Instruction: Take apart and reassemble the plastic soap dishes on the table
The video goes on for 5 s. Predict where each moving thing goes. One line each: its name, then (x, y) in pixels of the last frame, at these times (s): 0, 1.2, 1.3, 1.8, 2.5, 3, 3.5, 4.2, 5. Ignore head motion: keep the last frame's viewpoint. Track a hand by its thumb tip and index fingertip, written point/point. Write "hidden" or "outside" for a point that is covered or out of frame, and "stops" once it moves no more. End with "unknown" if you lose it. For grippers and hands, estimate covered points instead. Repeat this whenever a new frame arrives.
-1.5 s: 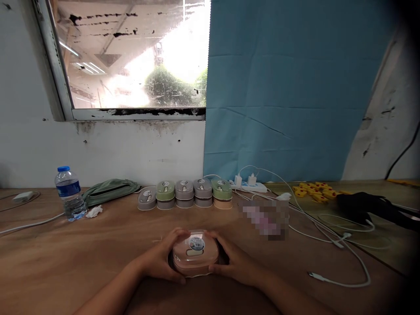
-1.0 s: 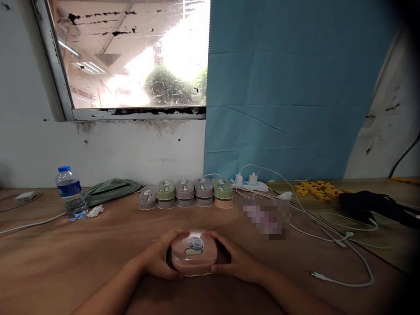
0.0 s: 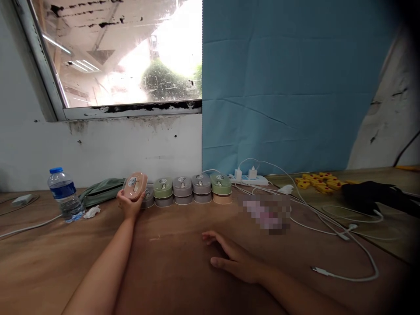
clear soap dish lid: (134, 185) (142, 187) stops
left hand: (144, 193)/(122, 189) (148, 196)/(131, 186) unknown
right hand: (213, 262)/(204, 236) (225, 261)/(229, 263) (225, 261)/(229, 261) (224, 261)/(229, 261) (224, 259)/(228, 260) (225, 251)/(229, 253) (227, 246)/(231, 249) stops

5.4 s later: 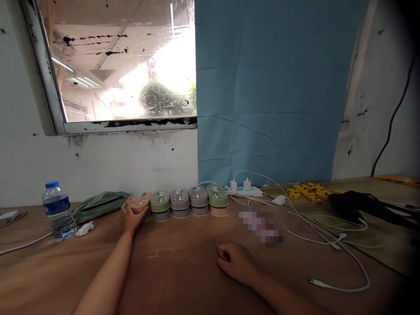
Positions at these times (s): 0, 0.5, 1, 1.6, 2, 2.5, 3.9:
pink soap dish body: (140, 203) (124, 210) (182, 262) (190, 274) (175, 261) (161, 262) (161, 262)
clear soap dish lid: (140, 199) (120, 207) (182, 249) (192, 261) (205, 235) (205, 239) (208, 242)
gray soap dish body: (140, 216) (140, 216) (140, 216) (140, 216) (140, 216) (141, 214) (137, 235)
clear soap dish lid: hidden (140, 206) (140, 206) (140, 206) (140, 206) (141, 206) (136, 228)
left hand: (146, 207)/(131, 197) (122, 215)/(108, 211) (170, 275)/(172, 235) (175, 301)/(179, 242) (161, 286)/(165, 235) (144, 222)/(133, 214) (141, 243)/(130, 224)
right hand: (224, 260)/(228, 264) (224, 261)/(229, 264) (213, 269)/(209, 238) (212, 292)/(204, 242) (215, 253)/(215, 224) (212, 254)/(216, 226) (217, 258)/(219, 232)

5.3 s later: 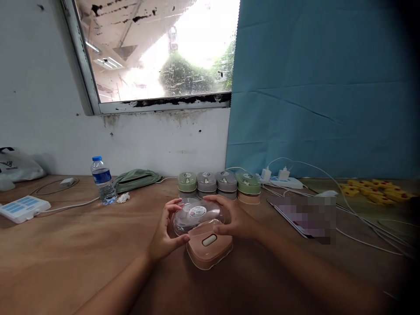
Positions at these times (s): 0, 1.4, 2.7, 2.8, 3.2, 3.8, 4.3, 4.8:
pink soap dish body: (209, 244) (206, 241) (212, 242) (212, 242) (216, 239) (223, 228) (213, 219) (211, 218)
clear soap dish lid: (197, 214) (152, 192) stops
cream soap dish tray: hidden hidden hidden hidden hidden (226, 238) (212, 231) (212, 230)
left hand: (189, 238)/(182, 211) (147, 189)/(145, 189) (156, 195)/(155, 190) (160, 198)/(159, 192) (219, 265)/(222, 250) (214, 242)/(214, 241) (197, 226)/(200, 233) (193, 223)/(196, 229)
right hand: (212, 230)/(204, 198) (222, 244)/(218, 239) (225, 260)/(220, 249) (225, 258)/(221, 247) (226, 255)/(226, 246) (230, 232)/(221, 210) (231, 216)/(232, 224) (230, 219)/(234, 227)

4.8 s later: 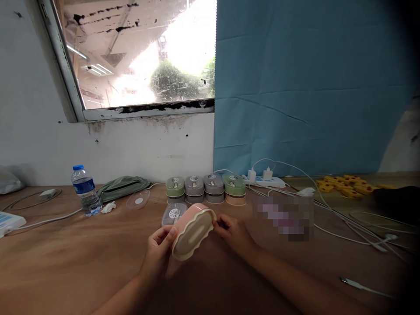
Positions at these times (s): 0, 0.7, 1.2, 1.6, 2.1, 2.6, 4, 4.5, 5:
pink soap dish body: (190, 224) (145, 198) (152, 206) (156, 205) (157, 201) (158, 196) stops
cream soap dish tray: (195, 235) (216, 212) (209, 219) (209, 218) (208, 219) (208, 219) (124, 225) (127, 224) (125, 227)
left hand: (175, 230)/(179, 236) (128, 203)/(131, 203) (158, 213)/(156, 211) (163, 217)/(164, 210) (158, 215)/(161, 207) (156, 208)/(161, 202) (123, 238)/(124, 232) (133, 232)/(132, 231) (185, 228)/(166, 206)
right hand: (213, 222)/(217, 231) (225, 211)/(227, 221) (220, 216)/(224, 225) (220, 216)/(222, 224) (220, 217)/(222, 224) (220, 217)/(222, 224) (206, 234)/(211, 244) stops

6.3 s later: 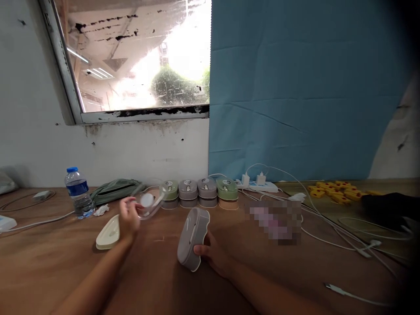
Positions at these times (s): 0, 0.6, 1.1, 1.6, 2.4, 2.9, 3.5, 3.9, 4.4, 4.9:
gray soap dish body: (194, 238) (194, 239) (194, 239) (194, 237) (194, 238) (187, 239) (180, 233) (166, 227) (154, 218) (136, 192)
clear soap dish lid: (149, 202) (132, 199) (133, 201) (134, 201) (134, 201) (130, 203) stops
cream soap dish tray: hidden hidden hidden hidden hidden (195, 240) (190, 235) (192, 228) (199, 230) (198, 233)
left hand: (133, 201)/(135, 197) (131, 192)/(128, 191) (128, 188)/(125, 187) (131, 210)/(134, 205) (133, 206)/(135, 203) (193, 270)/(180, 222) (188, 259)/(168, 218) (169, 241)/(166, 216) (152, 225)/(160, 215) (140, 199)/(131, 198)
right hand: (196, 250)/(194, 227) (196, 253)/(195, 228) (197, 254)/(195, 227) (197, 251)/(195, 228) (196, 251)/(194, 227) (191, 258)/(184, 226) (187, 251)/(180, 241) (202, 224)/(198, 225) (208, 224)/(208, 226) (209, 225)/(209, 227)

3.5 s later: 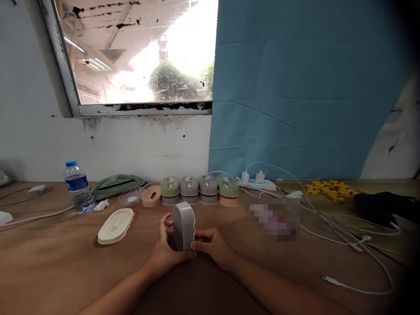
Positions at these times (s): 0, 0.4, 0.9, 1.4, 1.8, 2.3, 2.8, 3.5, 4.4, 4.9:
gray soap dish body: (184, 228) (169, 223) (157, 214) (137, 188) (151, 188) (152, 190) (154, 191) (153, 190) (151, 193) (151, 193)
cream soap dish tray: (194, 231) (195, 224) (201, 226) (201, 229) (201, 229) (200, 229) (200, 229) (200, 229) (193, 223) (120, 219)
left hand: (192, 254)/(171, 214) (173, 236)/(168, 212) (155, 220)/(163, 211) (142, 195)/(133, 194) (158, 194)/(147, 188) (161, 197)/(149, 190) (160, 201)/(161, 189) (160, 199)/(156, 184) (197, 248)/(189, 214) (129, 222)/(108, 213)
right hand: (192, 246)/(184, 237) (206, 220)/(201, 221) (211, 220)/(211, 222) (211, 221)/(211, 223) (211, 221)/(212, 225) (211, 222)/(213, 226) (211, 222)/(213, 225) (211, 222)/(213, 226) (198, 235)/(195, 220) (195, 232)/(196, 234)

